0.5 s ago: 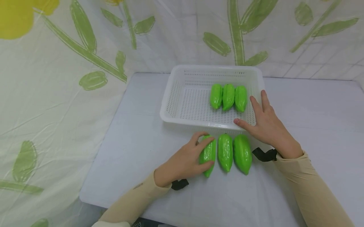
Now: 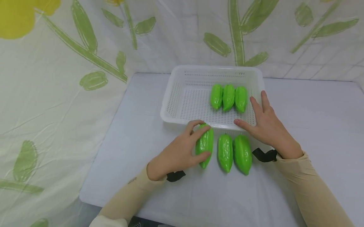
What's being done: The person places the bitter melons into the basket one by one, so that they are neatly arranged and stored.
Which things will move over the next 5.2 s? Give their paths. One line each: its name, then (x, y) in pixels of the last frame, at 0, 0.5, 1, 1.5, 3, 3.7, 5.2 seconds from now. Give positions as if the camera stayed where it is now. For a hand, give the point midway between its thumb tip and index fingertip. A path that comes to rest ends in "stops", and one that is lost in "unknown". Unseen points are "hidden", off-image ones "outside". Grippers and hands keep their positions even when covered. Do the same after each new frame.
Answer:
green bitter melon: (204, 146) (202, 130) (200, 114) (198, 100) (204, 90) (207, 96) (203, 96)
left hand: (208, 141) (205, 123) (203, 108) (200, 93) (207, 84) (210, 91) (208, 90)

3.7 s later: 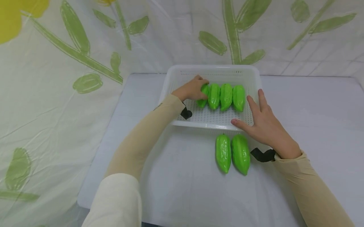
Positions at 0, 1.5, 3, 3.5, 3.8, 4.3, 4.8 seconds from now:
left hand: (207, 90) (205, 89) (206, 87) (212, 92) (217, 104) (229, 132) (232, 152)

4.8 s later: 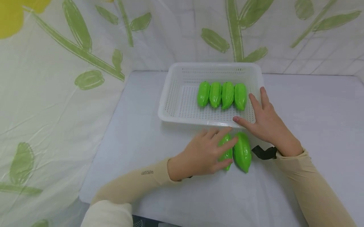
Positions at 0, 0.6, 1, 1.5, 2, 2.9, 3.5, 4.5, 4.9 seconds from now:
green bitter melon: (226, 151) (226, 151) (227, 150) (227, 149) (226, 149) (223, 143) (213, 119) (198, 95) (194, 87)
left hand: (233, 149) (236, 149) (236, 146) (233, 146) (231, 148) (230, 142) (217, 115) (203, 90) (200, 83)

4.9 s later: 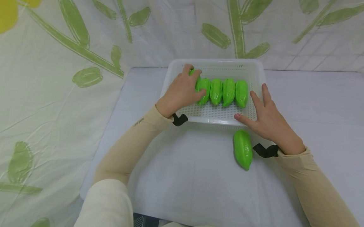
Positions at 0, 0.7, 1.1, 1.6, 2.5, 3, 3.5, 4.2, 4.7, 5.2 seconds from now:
green bitter melon: (195, 84) (192, 79) (193, 83) (193, 89) (193, 92) stops
left hand: (200, 80) (197, 74) (197, 78) (197, 83) (199, 87) (198, 86) (197, 85) (204, 82) (212, 84) (227, 106)

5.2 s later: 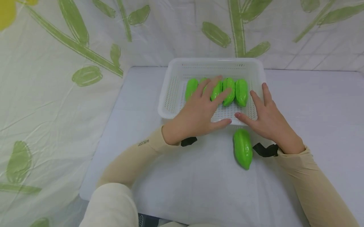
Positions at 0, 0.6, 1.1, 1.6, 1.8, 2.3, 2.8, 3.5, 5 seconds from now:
green bitter melon: (243, 149) (243, 149) (243, 149) (244, 148) (244, 147) (243, 147) (234, 147) (228, 151) (187, 89)
left hand: (228, 105) (240, 140) (245, 152) (251, 150) (253, 150) (249, 150) (239, 154) (233, 156) (195, 87)

